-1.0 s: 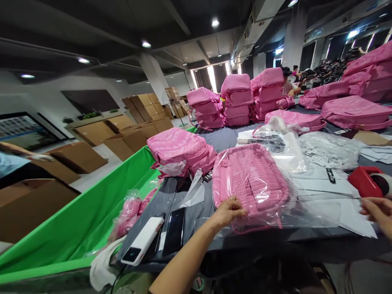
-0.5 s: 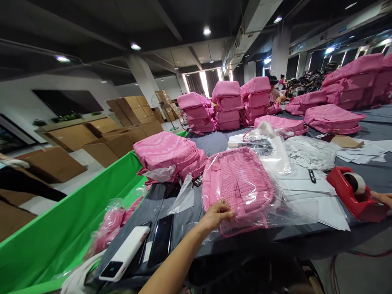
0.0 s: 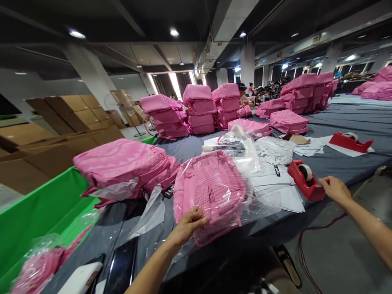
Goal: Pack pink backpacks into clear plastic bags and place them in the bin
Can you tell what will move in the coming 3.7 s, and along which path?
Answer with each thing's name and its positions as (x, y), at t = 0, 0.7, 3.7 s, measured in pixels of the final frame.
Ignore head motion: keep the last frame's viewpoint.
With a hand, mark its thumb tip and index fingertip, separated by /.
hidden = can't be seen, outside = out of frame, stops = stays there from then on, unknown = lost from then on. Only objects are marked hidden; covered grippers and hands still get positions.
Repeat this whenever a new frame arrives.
left hand: (212, 217)/(200, 230) (211, 216)/(202, 228) (191, 219)/(189, 223)
right hand: (323, 179)/(326, 186) (241, 217)/(251, 217) (202, 232)/(214, 229)

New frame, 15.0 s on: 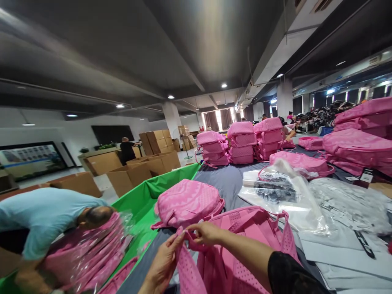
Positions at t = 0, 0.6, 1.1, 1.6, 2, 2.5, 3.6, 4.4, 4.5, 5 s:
pink patterned backpack: (242, 252) (250, 272) (253, 275) (251, 269) outside (248, 289) outside (257, 265) (256, 263) (247, 258)
left hand: (187, 235)/(184, 238) (206, 215)/(209, 220) (228, 220)/(225, 211) (265, 239)/(269, 241) outside outside (232, 249)/(230, 238) (258, 244)/(245, 225) (260, 246)/(250, 225) (260, 246)/(253, 229)

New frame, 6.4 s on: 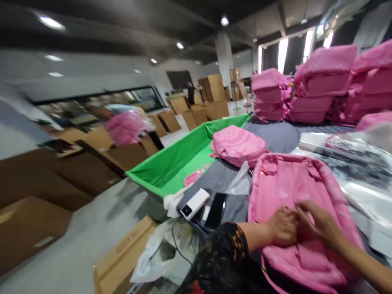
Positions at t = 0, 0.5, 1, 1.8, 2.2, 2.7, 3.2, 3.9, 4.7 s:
pink patterned backpack: (299, 216) (293, 207) (309, 253) (297, 198) (299, 198) (303, 197) (296, 263) stops
clear plastic bag: hidden hidden hidden (353, 168) (351, 172) (356, 164) (327, 184) (325, 196) (329, 230)
left hand: (300, 235)/(300, 225) (291, 236)/(296, 213) (304, 267)/(296, 227) (289, 219)/(297, 206) (298, 230)/(301, 205) (304, 231)/(302, 204) (310, 199)/(304, 207) (273, 199)/(279, 192) (242, 223)/(249, 225)

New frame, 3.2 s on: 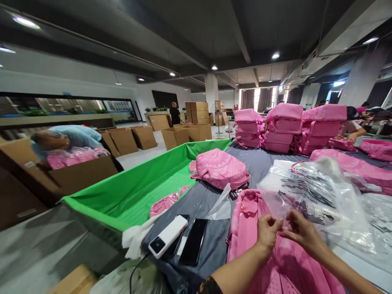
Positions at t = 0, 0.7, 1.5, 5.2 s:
clear plastic bag: (297, 204) (297, 216) (303, 248) (277, 247)
left hand: (286, 218)/(282, 228) (256, 223)/(260, 214) (228, 253)/(234, 255) outside
right hand: (279, 230)/(287, 226) (287, 245)/(282, 235) unknown

